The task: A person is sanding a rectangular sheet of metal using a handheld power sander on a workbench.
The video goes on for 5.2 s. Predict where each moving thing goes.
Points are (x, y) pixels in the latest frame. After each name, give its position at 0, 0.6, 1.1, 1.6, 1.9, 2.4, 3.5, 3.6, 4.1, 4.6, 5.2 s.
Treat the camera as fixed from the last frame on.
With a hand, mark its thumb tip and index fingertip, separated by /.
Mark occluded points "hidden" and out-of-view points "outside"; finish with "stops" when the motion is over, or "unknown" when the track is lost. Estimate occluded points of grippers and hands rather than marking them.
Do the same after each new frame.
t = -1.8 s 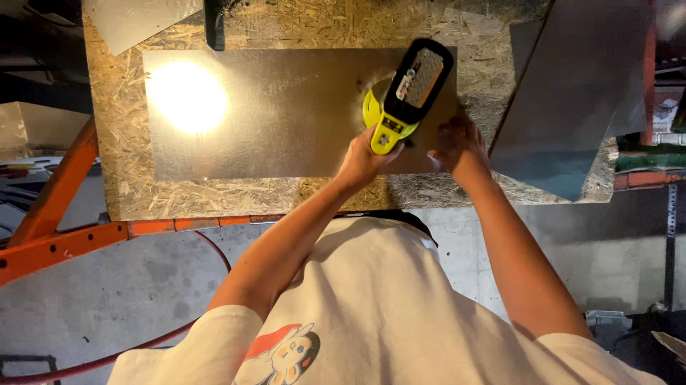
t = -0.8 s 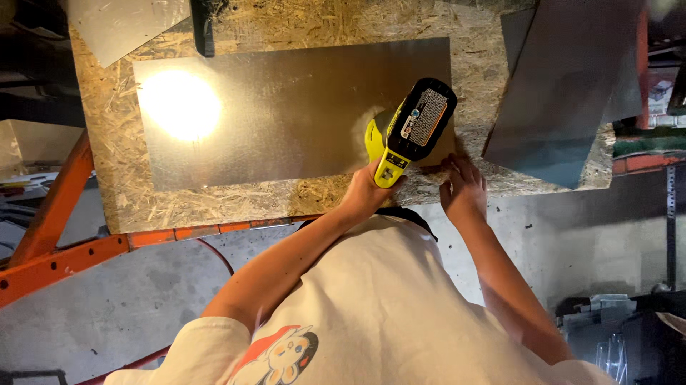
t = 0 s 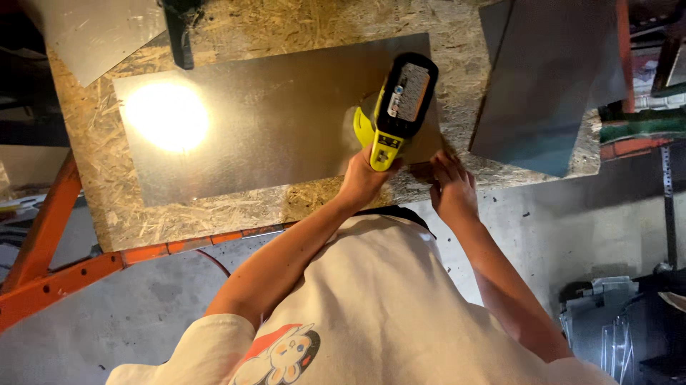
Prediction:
yellow-green and black cordless sander: (394, 112) (400, 66) (415, 44) (426, 70) (433, 93) (429, 115) (379, 95) (377, 86) (367, 51) (351, 56) (352, 98)
left hand: (404, 164)/(391, 151) (413, 115)/(397, 106) (426, 96)/(410, 81) (432, 122)/(421, 109) (433, 143)/(422, 128) (426, 160)/(417, 143) (388, 143)/(379, 134) (386, 135)/(377, 125) (382, 104)/(367, 90) (368, 107)/(354, 99) (365, 144)/(353, 138)
right hand: (433, 186)/(431, 159) (436, 189)/(432, 159) (437, 189)/(432, 157) (423, 184)/(433, 155) (424, 184)/(434, 155) (424, 184)/(433, 157) (418, 161)/(423, 143) (417, 159)/(419, 145) (415, 164)/(416, 143) (414, 167)/(417, 150) (412, 165)/(418, 144)

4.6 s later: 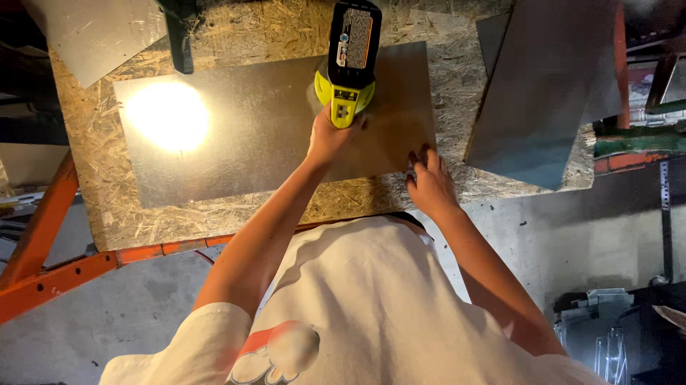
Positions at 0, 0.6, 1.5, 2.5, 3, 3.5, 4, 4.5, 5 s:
yellow-green and black cordless sander: (348, 67) (349, 108) (350, 141) (333, 81) (310, 63) (299, 81) (305, 105) (299, 128) (296, 147)
left hand: (363, 117)/(351, 109) (360, 154)/(349, 147) (355, 187)/(345, 174) (350, 131)/(337, 122) (329, 112)/(319, 104) (322, 129)/(307, 126) (321, 150)/(313, 146) (318, 170)/(310, 165) (310, 190)/(304, 183)
right hand: (408, 177)/(412, 160) (406, 175)/(413, 154) (407, 179)/(415, 152) (407, 178)/(415, 163) (401, 174)/(413, 160) (395, 176)/(414, 161) (393, 176)/(415, 159) stops

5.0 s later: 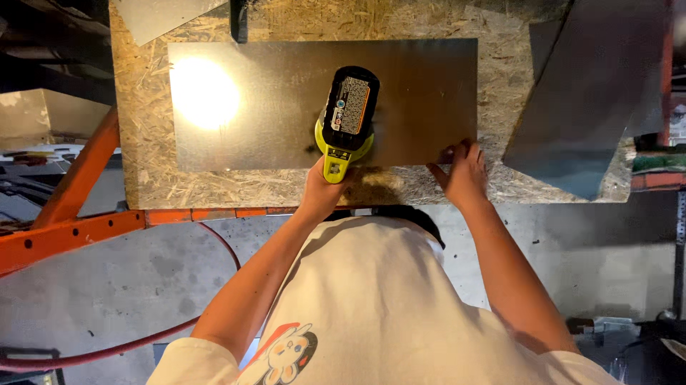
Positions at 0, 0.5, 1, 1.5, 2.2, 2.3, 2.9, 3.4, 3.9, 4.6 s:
yellow-green and black cordless sander: (346, 124) (342, 126) (338, 96) (331, 61) (308, 44) (305, 48) (309, 86) (302, 108) (290, 123) (298, 124)
left hand: (355, 168)/(348, 162) (351, 168)/(343, 159) (349, 141)/(340, 135) (345, 111)/(334, 105) (327, 94)/(317, 88) (326, 97)/(316, 90) (329, 133)/(318, 129) (319, 154)/(313, 145) (313, 168)/(305, 160) (318, 169)/(310, 161)
right hand: (428, 166)/(452, 153) (427, 162)/(452, 142) (432, 165)/(447, 147) (432, 166)/(448, 148) (431, 165)/(448, 146) (431, 166)/(448, 147) (433, 165)/(449, 146) (432, 164)/(446, 131) (418, 161)/(451, 127) (399, 156)/(439, 119)

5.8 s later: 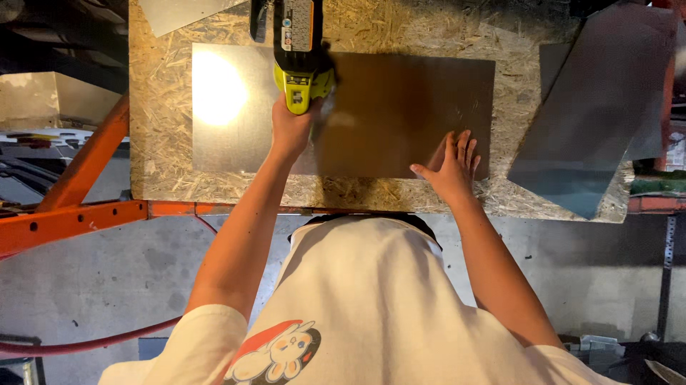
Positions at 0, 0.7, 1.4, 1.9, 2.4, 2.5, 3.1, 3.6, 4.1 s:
yellow-green and black cordless sander: (300, 53) (294, 80) (293, 119) (274, 128) (258, 113) (259, 105) (256, 65) (238, 63) (232, 86)
left hand: (321, 99)/(311, 95) (316, 127)/(305, 119) (309, 163)/(302, 155) (298, 170)/(288, 164) (291, 154)/(278, 149) (289, 147)/(278, 142) (284, 108)/(271, 102) (267, 108)/(254, 101) (270, 130)/(254, 125)

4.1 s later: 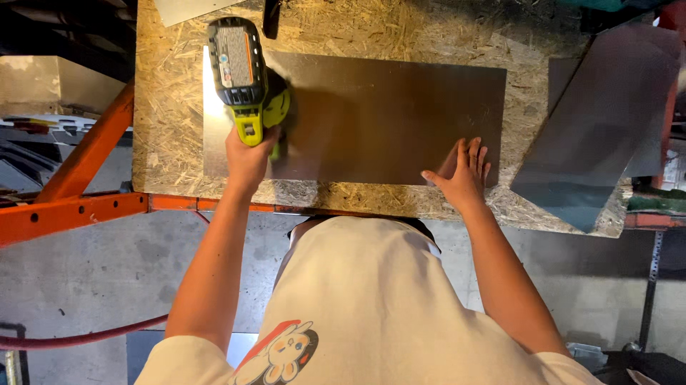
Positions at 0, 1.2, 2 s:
yellow-green and black cordless sander: (245, 82) (225, 137) (202, 113)
left hand: (280, 128)/(265, 123) (260, 176)/(245, 172) (242, 156)/(227, 156)

